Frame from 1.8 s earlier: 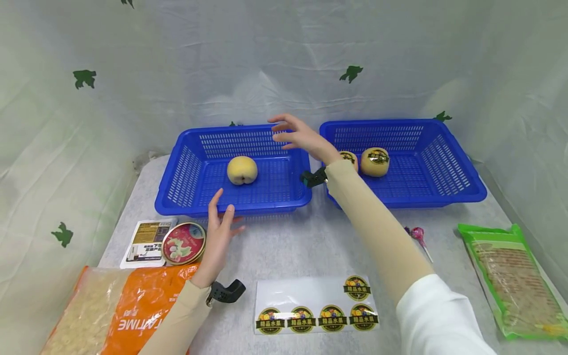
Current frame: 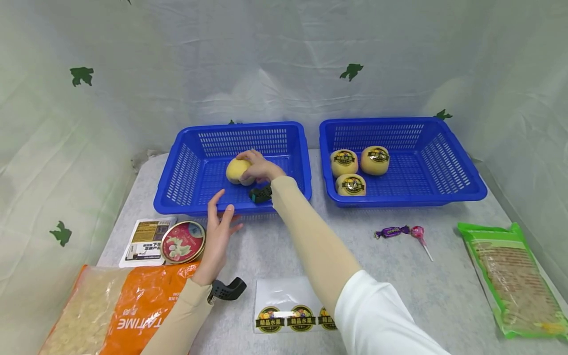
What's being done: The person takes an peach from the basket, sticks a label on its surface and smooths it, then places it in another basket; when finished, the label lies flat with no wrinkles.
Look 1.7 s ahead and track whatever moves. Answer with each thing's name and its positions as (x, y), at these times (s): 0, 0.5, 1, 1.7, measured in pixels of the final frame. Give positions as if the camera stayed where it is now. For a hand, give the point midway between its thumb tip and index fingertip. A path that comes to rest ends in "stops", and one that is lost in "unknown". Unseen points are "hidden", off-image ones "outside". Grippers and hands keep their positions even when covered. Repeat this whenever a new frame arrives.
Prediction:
yellow peach: (240, 171) (243, 173) (246, 175) (246, 143)
right hand: (231, 168) (233, 170) (232, 170) (235, 132)

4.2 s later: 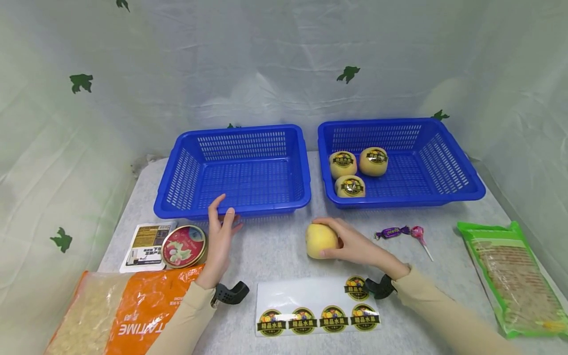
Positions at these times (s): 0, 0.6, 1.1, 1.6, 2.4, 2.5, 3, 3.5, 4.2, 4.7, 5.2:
round black and gold fruit label: (357, 288) (357, 288) (357, 288) (357, 288) (357, 290) (357, 290) (357, 289) (344, 265) (323, 245) stops
left hand: (220, 202) (220, 201) (265, 229) (323, 305) (333, 317) (333, 318) (333, 317) (331, 314) (311, 271) (302, 255) (303, 255)
right hand: (307, 237) (313, 241) (331, 239) (346, 266) (346, 283) (346, 284) (349, 284) (339, 257) (315, 237) stops

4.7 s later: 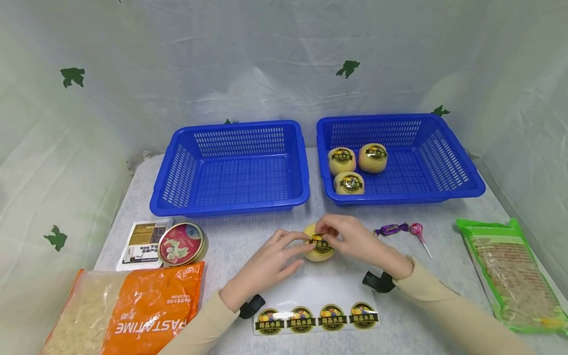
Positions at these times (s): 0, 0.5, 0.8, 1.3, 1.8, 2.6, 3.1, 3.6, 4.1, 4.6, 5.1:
left hand: (301, 254) (302, 254) (304, 251) (307, 248) (314, 245) (308, 240) (306, 238) (306, 237) (313, 240) stops
right hand: (312, 235) (313, 232) (316, 231) (319, 233) (319, 229) (319, 237) (319, 236) (322, 231) stops

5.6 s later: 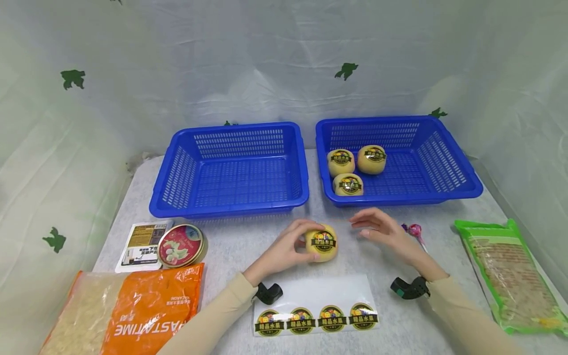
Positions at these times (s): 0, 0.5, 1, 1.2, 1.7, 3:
yellow peach: (321, 244) (343, 222) (366, 177) (371, 165) (379, 161) (379, 176)
round black and gold fruit label: (324, 242) (345, 221) (368, 172) (373, 159) (384, 155) (383, 170)
left hand: (315, 242) (335, 221) (358, 173) (364, 161) (374, 155) (375, 170)
right hand: (351, 224) (392, 204) (398, 200) stops

